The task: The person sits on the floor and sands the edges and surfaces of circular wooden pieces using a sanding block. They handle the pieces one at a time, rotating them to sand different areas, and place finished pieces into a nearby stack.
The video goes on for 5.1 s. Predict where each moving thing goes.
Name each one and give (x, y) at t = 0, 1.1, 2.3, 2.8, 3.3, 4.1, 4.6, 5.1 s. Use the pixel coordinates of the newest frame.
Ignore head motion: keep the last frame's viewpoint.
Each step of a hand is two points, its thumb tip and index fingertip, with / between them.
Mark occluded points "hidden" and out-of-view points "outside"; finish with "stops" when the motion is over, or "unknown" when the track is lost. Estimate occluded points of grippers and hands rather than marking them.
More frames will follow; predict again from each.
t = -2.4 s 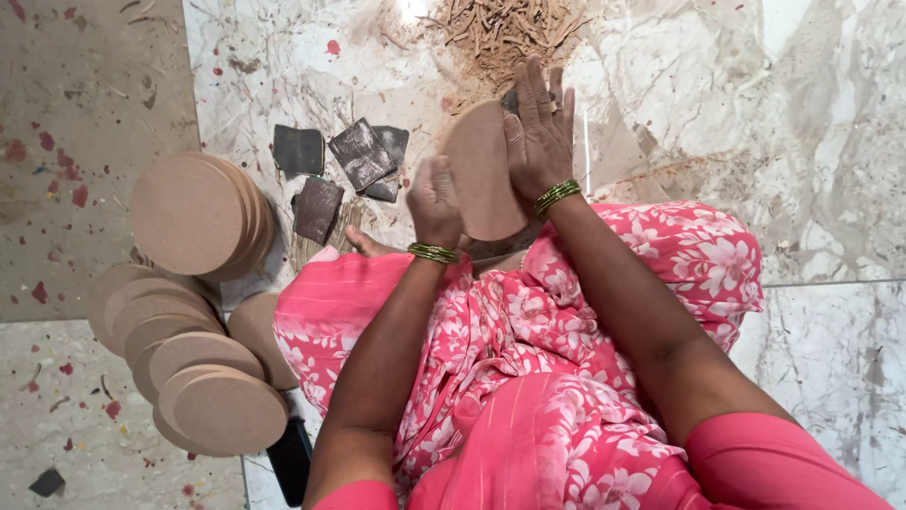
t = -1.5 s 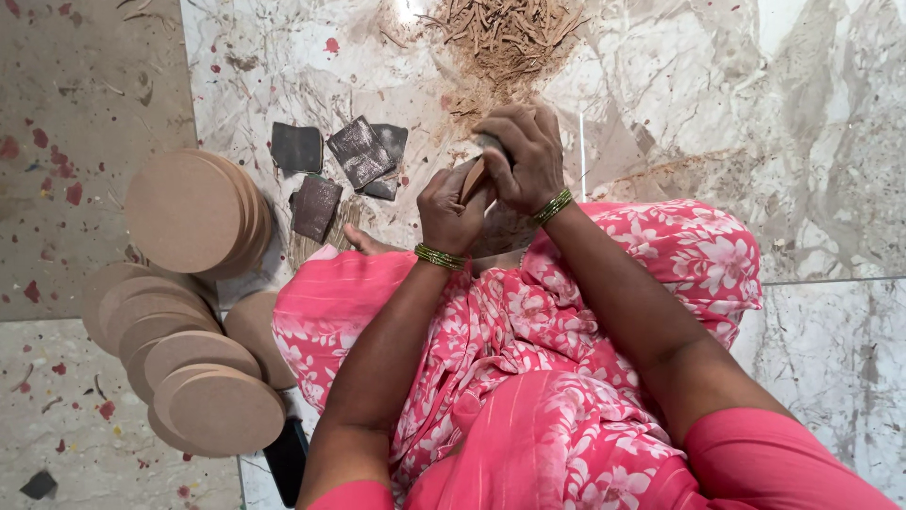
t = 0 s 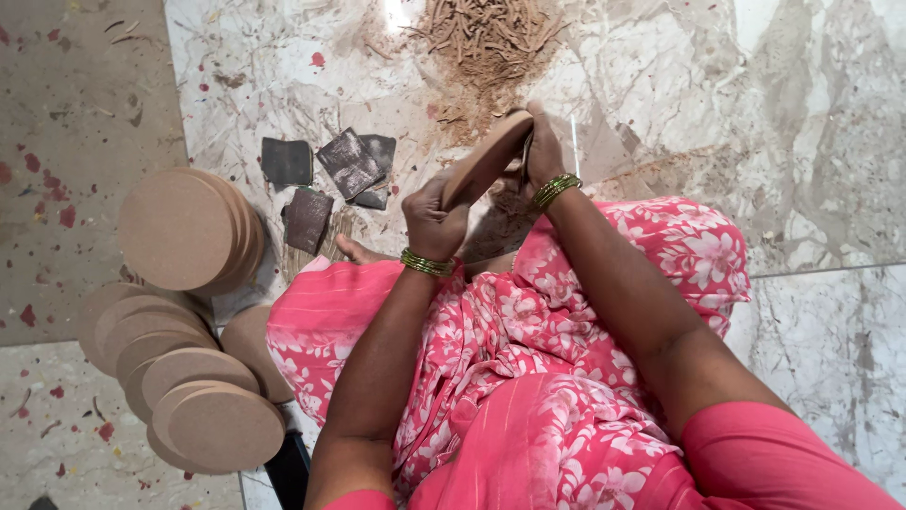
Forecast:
round wooden disc: (486, 159) (445, 149) (471, 201) (473, 198) (482, 207) (503, 210) (480, 191) (446, 190)
dark sandpaper piece: (525, 149) (513, 141) hidden hidden hidden hidden hidden (469, 168)
left hand: (460, 198)/(460, 167) (416, 156)/(368, 143) (461, 219)/(472, 181) (467, 225)/(469, 180) (473, 230)/(482, 187) (484, 233)/(485, 222) (452, 195)/(450, 168) (425, 183)/(419, 164)
right hand: (537, 105)/(505, 123) (486, 154)/(480, 129) (453, 175)/(444, 124) (479, 151)/(478, 104) (485, 157)/(467, 121) (452, 212)/(439, 180) (527, 113)/(524, 86) (454, 175)/(468, 130)

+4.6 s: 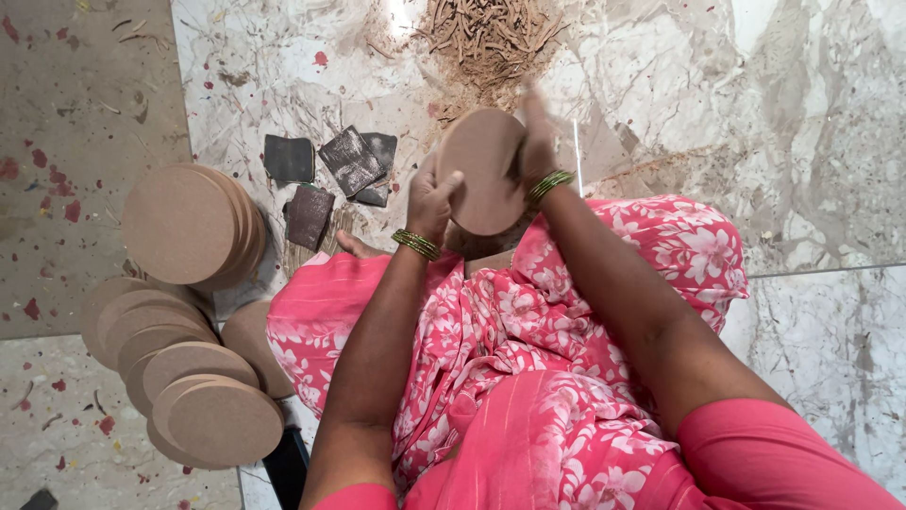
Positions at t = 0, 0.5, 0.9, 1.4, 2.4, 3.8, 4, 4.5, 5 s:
round wooden disc: (486, 171) (452, 172) (454, 179) (448, 166) (447, 180) (443, 184) (447, 185) stops
dark sandpaper piece: hidden (474, 150) (476, 148) (479, 161) (419, 190) hidden hidden hidden hidden
left hand: (458, 175)/(457, 148) (431, 163)/(425, 146) (428, 165)/(427, 154) (410, 160)/(411, 153) (392, 167)/(393, 139) (377, 178)/(396, 144) (379, 176)/(398, 140) stops
right hand: (533, 93)/(530, 69) (460, 156)/(474, 112) (466, 163)/(474, 122) (487, 165)/(479, 117) (432, 202)/(416, 160) (440, 178)/(436, 144) (434, 182)/(429, 147) (432, 191)/(424, 152) (429, 195)/(418, 153)

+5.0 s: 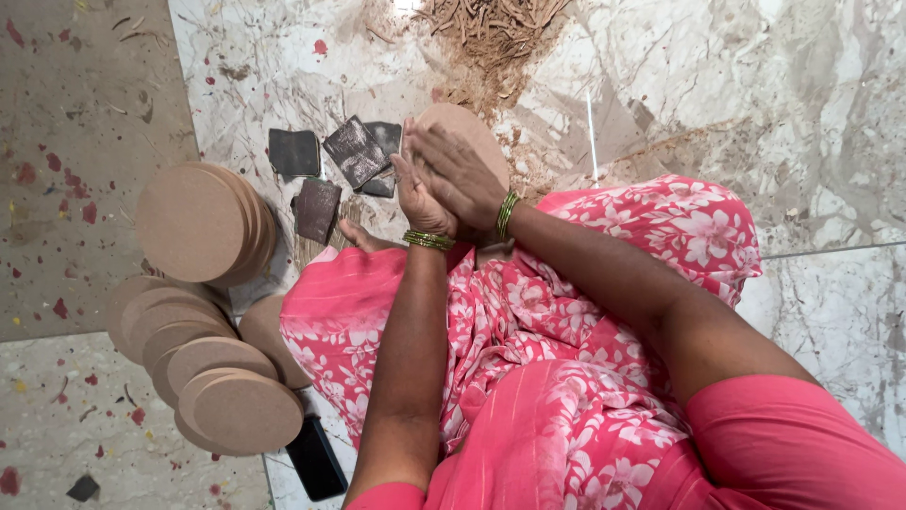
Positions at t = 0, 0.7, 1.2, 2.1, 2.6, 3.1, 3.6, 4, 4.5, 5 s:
round wooden disc: (462, 160) (457, 160) (457, 177) (458, 168) (465, 179) (460, 170) (464, 163) (465, 159) (467, 166) (474, 165)
dark sandpaper piece: hidden hidden (455, 134) (469, 136) (475, 136) (430, 169) (426, 171) (423, 173) (419, 175) (426, 163)
left hand: (389, 155)/(410, 120) (406, 150)/(424, 128) (444, 166)/(431, 120) (408, 151)/(422, 119) (423, 146)/(454, 134) (401, 153)/(424, 131) (393, 156)/(432, 134) (390, 158)/(420, 133) (388, 151)/(419, 135) (392, 150)/(427, 125)
right hand: (440, 176)/(427, 133) (463, 142)/(463, 107) (454, 152)/(452, 114) (453, 146)/(454, 110) (474, 138)/(477, 114) (439, 184)/(422, 142) (438, 172)/(429, 132) (438, 172)/(434, 128) (433, 198)/(412, 152) (435, 180)/(426, 128)

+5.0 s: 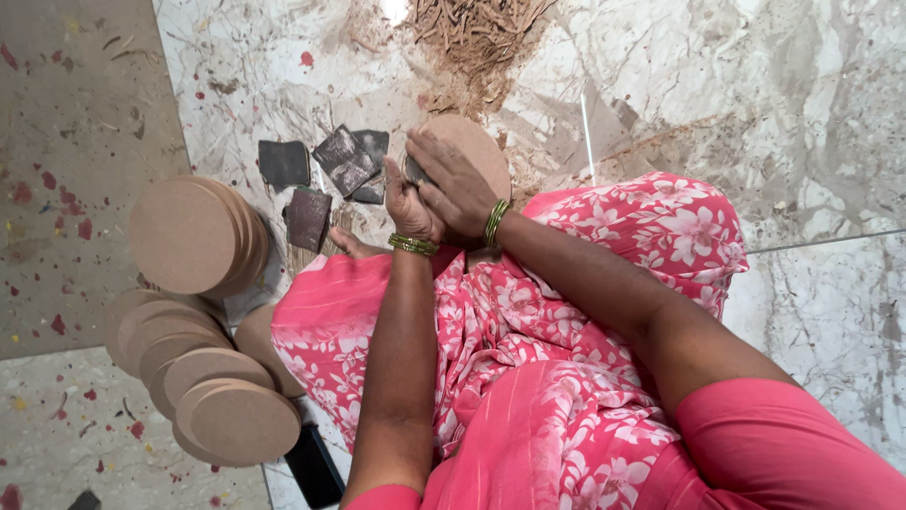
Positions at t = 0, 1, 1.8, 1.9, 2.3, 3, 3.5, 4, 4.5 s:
round wooden disc: (464, 170) (458, 167) (487, 147) (488, 144) (482, 162) (439, 131) (435, 153) (440, 155) (452, 157)
dark sandpaper piece: (416, 170) (412, 187) (443, 129) (443, 130) (497, 94) (491, 138) (486, 168) (429, 135) (428, 131)
left hand: (382, 158)/(417, 132) (382, 156)/(407, 136) (461, 174)/(452, 143) (463, 175)/(455, 142) (453, 165)/(434, 130) (401, 147)/(393, 135) (424, 160)/(416, 162) (434, 171)/(418, 136) (454, 192)/(429, 130)
right hand: (425, 186)/(415, 136) (426, 195)/(402, 152) (447, 151)/(445, 98) (450, 145)/(450, 94) (507, 59)/(512, 49) (460, 145)/(465, 139) (458, 134)/(459, 126) (440, 156)/(431, 113) (441, 145)/(427, 104)

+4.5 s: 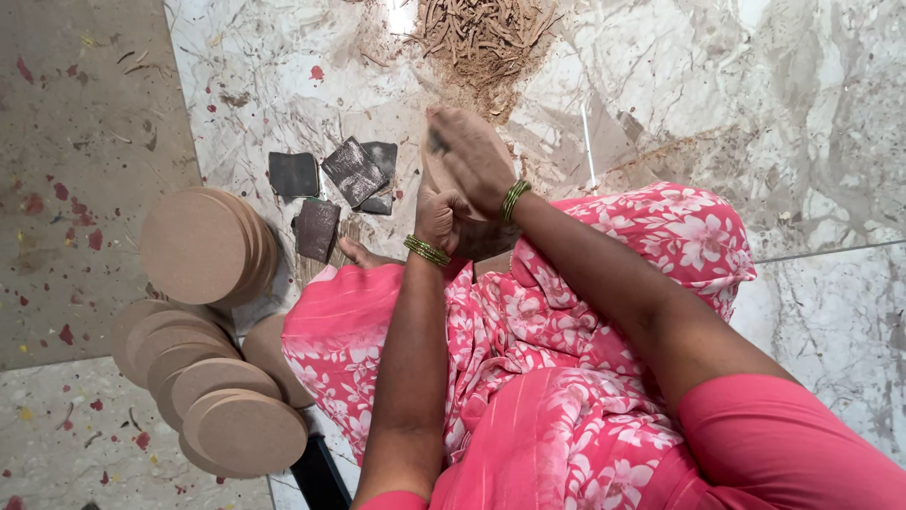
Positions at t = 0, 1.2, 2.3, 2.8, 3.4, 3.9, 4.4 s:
round wooden disc: (460, 167) (470, 172) (474, 178) (476, 176) (478, 172) (476, 178) (479, 182)
dark sandpaper piece: (436, 142) hidden hidden (436, 139) (437, 137) (457, 135) (479, 132)
left hand: (462, 201)/(437, 140) (467, 194)/(456, 153) (469, 188)/(471, 162) (454, 191)/(437, 149) (458, 186)/(435, 137) (457, 196)/(435, 144) (463, 172)/(457, 151)
right hand: (449, 155)/(435, 115) (456, 139)/(448, 95) (456, 138)/(440, 101) (445, 158)/(431, 126) (446, 162)/(428, 125) (450, 147)/(436, 124) (482, 104)/(467, 78)

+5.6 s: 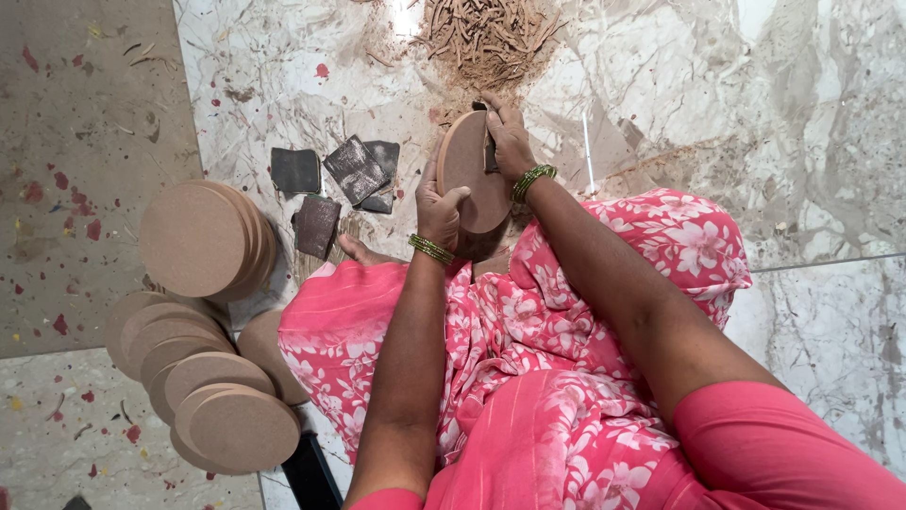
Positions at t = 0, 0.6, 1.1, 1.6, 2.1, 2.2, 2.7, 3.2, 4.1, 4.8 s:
round wooden disc: (474, 171) (449, 162) (470, 154) (467, 150) (474, 150) (476, 154) (477, 167) (470, 172) (481, 175) (468, 168)
dark sandpaper piece: (488, 142) (435, 148) (477, 112) (466, 115) (454, 118) (496, 88) (493, 95) (479, 89) hidden (475, 145)
left hand: (466, 192)/(444, 141) (426, 164)/(431, 146) (426, 165)/(436, 144) (424, 170)/(419, 138) (427, 172)/(425, 138) (434, 170)/(438, 143) (424, 186)/(435, 152) (416, 191)/(423, 152) (433, 188)/(440, 157) (420, 191)/(418, 155)
right hand: (486, 106)/(478, 81) (448, 161)/(440, 130) (466, 153)/(467, 98) (442, 189)/(427, 140) (438, 185)/(428, 131) (454, 154)/(455, 98) (463, 168)/(457, 106) (458, 151)/(449, 93) (461, 162)/(452, 108) (455, 199)/(443, 147)

